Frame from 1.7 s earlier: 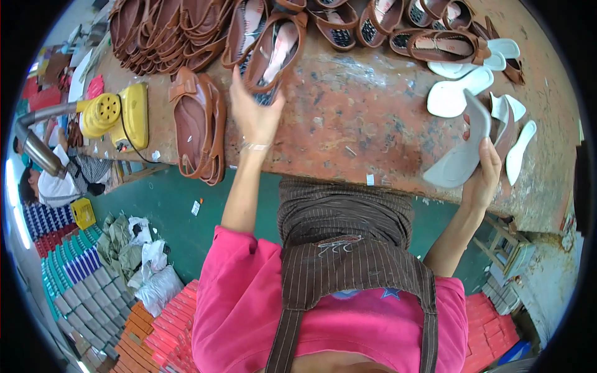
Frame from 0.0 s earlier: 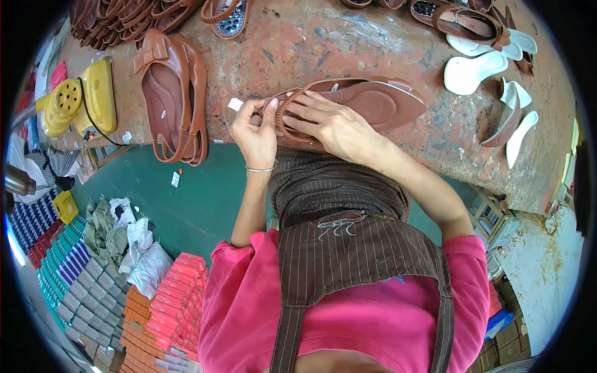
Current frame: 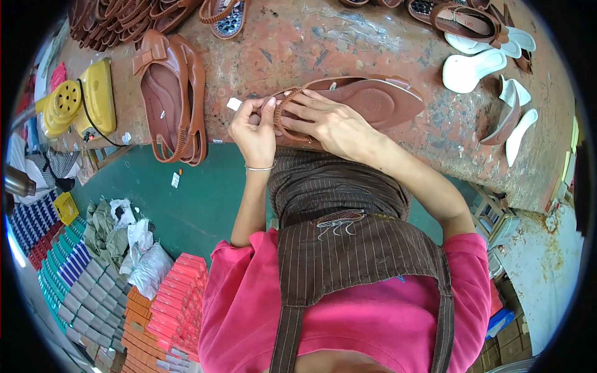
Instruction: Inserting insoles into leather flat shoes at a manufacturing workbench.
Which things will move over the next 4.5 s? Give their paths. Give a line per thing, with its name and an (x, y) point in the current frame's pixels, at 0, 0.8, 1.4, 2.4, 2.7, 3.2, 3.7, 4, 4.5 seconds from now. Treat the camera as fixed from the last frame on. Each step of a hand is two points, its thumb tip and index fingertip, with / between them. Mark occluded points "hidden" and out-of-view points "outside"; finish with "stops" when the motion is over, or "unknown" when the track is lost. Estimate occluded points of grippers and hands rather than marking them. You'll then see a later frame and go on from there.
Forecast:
brown slingback flat with bow: (325, 112) (351, 87) (353, 82) (356, 83) (290, 47) (151, 86) (144, 91) stops
brown slingback flat with bow: (223, 15) (223, 15) (223, 15) (223, 15) (223, 15) (223, 15) outside (343, 86) (345, 109)
brown insole with white underside: (351, 106) (351, 82) (347, 79) (353, 96) (285, 74) (151, 100) (141, 98) stops
brown insole with white underside: (472, 69) (472, 69) (472, 69) (472, 70) (464, 78) (479, 106) (472, 129) (467, 124) (376, 117)
left hand: (272, 99)/(270, 104) (351, 161)/(347, 145) (353, 151)/(359, 127) (313, 104)/(312, 111) (247, 96)/(238, 100) (152, 120)/(141, 111) (240, 5)/outside (297, 129)/(297, 122) (262, 109)/(252, 92)
right hand: (309, 127)/(294, 114) (364, 76)/(374, 49) (351, 94)/(361, 64) (478, 71)/(488, 77) (468, 74)/(479, 76) (497, 111)/(498, 96) (507, 125)/(493, 96) (468, 128)/(467, 109) (334, 126)/(325, 113)

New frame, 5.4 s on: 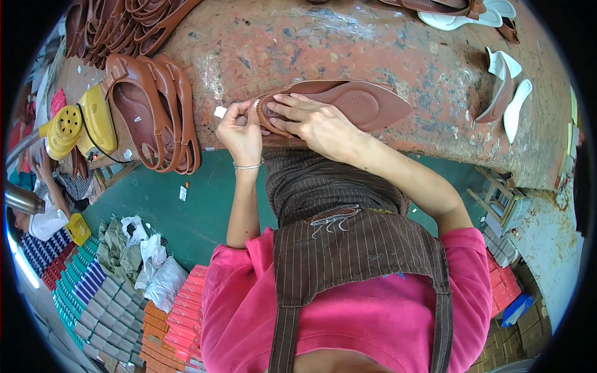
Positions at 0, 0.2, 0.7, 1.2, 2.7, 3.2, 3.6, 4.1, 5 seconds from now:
brown slingback flat with bow: (136, 111) (136, 111) (136, 111) (136, 111) (136, 111) (136, 111) (136, 111) (143, 111) (99, 126)
brown slingback flat with bow: (312, 114) (313, 114) (334, 81) (337, 78) (233, 53) (117, 102) (138, 94) (129, 113) (83, 126)
nested stack of brown flats: (175, 116) (175, 116) (175, 116) (175, 116) (175, 116) (175, 116) (175, 116) (169, 110) (126, 126)
brown insole with white underside: (338, 108) (335, 107) (342, 89) (331, 78) (235, 84) (112, 112) (139, 103) (128, 122) hidden
brown insole with white underside: (498, 91) (498, 91) (498, 91) (498, 91) (486, 95) (498, 93) (485, 92) (473, 82) (425, 87)
left hand: (250, 101)/(254, 101) (253, 101)/(253, 102) (344, 153)/(337, 144) (352, 153)/(353, 131) (216, 94)/(211, 92) (118, 125)/(111, 117) (135, 123)/(131, 119) (187, 140)/(157, 154) outside
right hand: (293, 132)/(281, 120) (315, 131)/(304, 115) (346, 84)/(347, 62) (335, 77)/(337, 42) (490, 73)/(503, 73) (512, 89)/(494, 62) (498, 82)/(482, 59) (488, 74)/(470, 51) (452, 62)/(418, 50)

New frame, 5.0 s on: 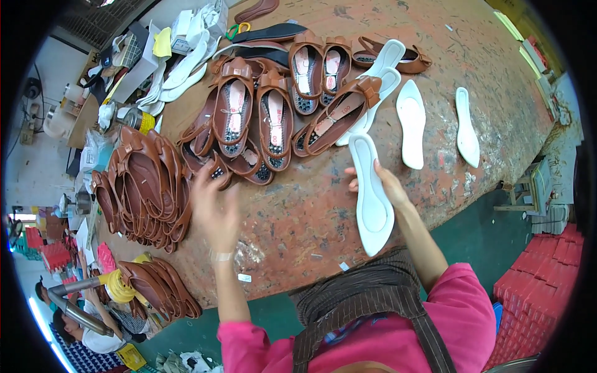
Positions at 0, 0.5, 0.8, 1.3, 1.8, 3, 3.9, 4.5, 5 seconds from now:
brown slingback flat with bow: (306, 72) (269, 58) (307, 246) (306, 255) (308, 255) (320, 217) (319, 218) (284, 233) (211, 275)
brown insole with white underside: (371, 194) (391, 219) (393, 210) (313, 254) (309, 256) (326, 254) (318, 229) (284, 242) (211, 282)
brown insole with white underside: (410, 123) (410, 123) (410, 123) (410, 123) (410, 123) (410, 123) (410, 123) (405, 113) (425, 121)
left hand: (233, 187)/(222, 174) (238, 83)/(239, 72) (266, 236)/(269, 229) (278, 276)/(264, 268) (277, 267)/(269, 265) (353, 280)/(345, 266) (348, 274)/(345, 255) (303, 268)/(268, 256) (245, 285)/(236, 270)
right hand: (378, 158)/(351, 168) (402, 185)/(370, 186) (396, 199)/(385, 173) (299, 269)/(288, 264) (298, 268)/(288, 262) (342, 268)/(323, 255) (313, 215)/(312, 205) (391, 130)/(402, 118) (430, 137)/(437, 106)

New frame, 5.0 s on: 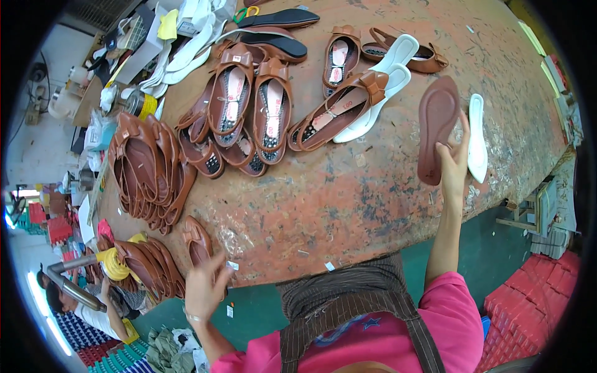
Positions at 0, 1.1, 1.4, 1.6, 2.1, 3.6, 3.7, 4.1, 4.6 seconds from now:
brown slingback flat with bow: (340, 58) (295, 242) (295, 244) (292, 244) (297, 245) (308, 215) (307, 215) (306, 213) (310, 221)
brown insole with white underside: (437, 129) (350, 220) (316, 237) (314, 238) (315, 237) (310, 218) (309, 216) (307, 220) (311, 230)
left hand: (232, 270)/(225, 254) (264, 238)/(260, 225) (268, 256)/(257, 244) (274, 253)/(261, 243) (267, 243)/(266, 241) (340, 271)/(334, 252) (339, 272)/(333, 252) (336, 271)/(330, 251) (300, 260)/(296, 266)
right hand: (440, 146)/(452, 115) (361, 236)/(353, 207) (296, 249)/(288, 243) (289, 253)/(282, 247) (296, 262)/(278, 258) (311, 210)/(307, 190) (314, 219)/(309, 200) (305, 202)/(304, 181) (320, 208)/(319, 199)

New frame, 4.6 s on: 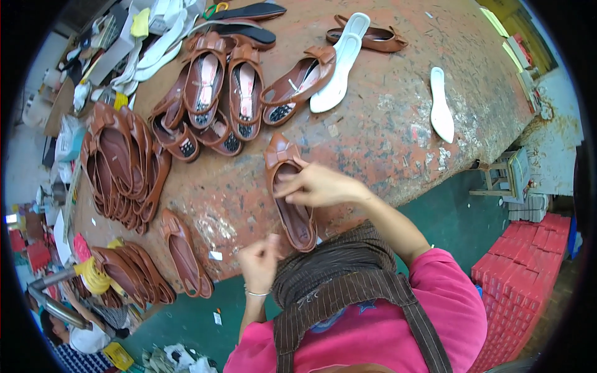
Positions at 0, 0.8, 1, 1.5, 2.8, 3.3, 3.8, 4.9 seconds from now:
brown slingback flat with bow: (290, 193) (175, 249) stops
brown slingback flat with bow: hidden hidden hidden hidden (295, 215) (281, 221) (284, 219) (291, 210)
brown insole with white underside: (292, 202) (178, 259) stops
brown insole with white underside: (335, 76) (387, 111) (402, 117) (389, 137) (376, 165) (295, 217) (294, 216) (290, 211)
left hand: (285, 238)/(281, 247) (180, 274)/(168, 266) (176, 265)/(163, 257) (188, 93)/(181, 92) (266, 249)/(267, 243) (250, 236)/(235, 225) (253, 225)/(242, 221) (291, 248)/(284, 253)
right hand: (297, 182)/(295, 174) (394, 114)/(379, 94) (405, 120)/(389, 96) (397, 118)/(375, 109) (381, 170)/(374, 144) (276, 231)/(267, 223) (274, 227)/(264, 220) (264, 188)/(270, 165)

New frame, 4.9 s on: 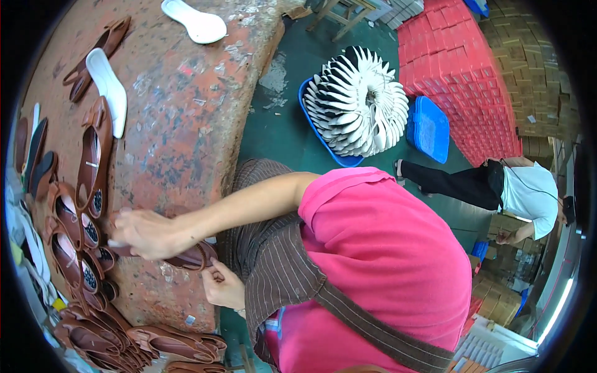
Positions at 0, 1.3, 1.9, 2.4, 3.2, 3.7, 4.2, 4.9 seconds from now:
brown slingback flat with bow: (168, 247) (163, 218) (168, 231) (171, 343) (168, 357) stops
brown slingback flat with bow: (94, 157) (94, 157) (94, 157) (94, 157) (135, 213) (176, 261) (176, 252) (174, 240)
brown insole with white underside: (168, 249) (170, 224) (176, 236) (179, 346) (175, 360) stops
brown insole with white underside: (109, 90) (109, 90) (126, 73) (160, 28) (156, 126) (180, 232) (177, 237) (171, 227)
left hand: (213, 260)/(215, 268) (222, 236)/(202, 231) (177, 262)/(176, 266) (189, 359)/(182, 362) (161, 238)/(156, 230) (187, 290)/(178, 290) (180, 274)/(177, 282) (174, 271)/(175, 272)
right hand: (140, 257)/(123, 241) (154, 227)/(143, 219) (119, 71)/(131, 53) (153, 28)/(147, 20) (156, 114)/(149, 116) (189, 262)/(180, 272) (186, 260)/(175, 266) (188, 257)/(186, 267)

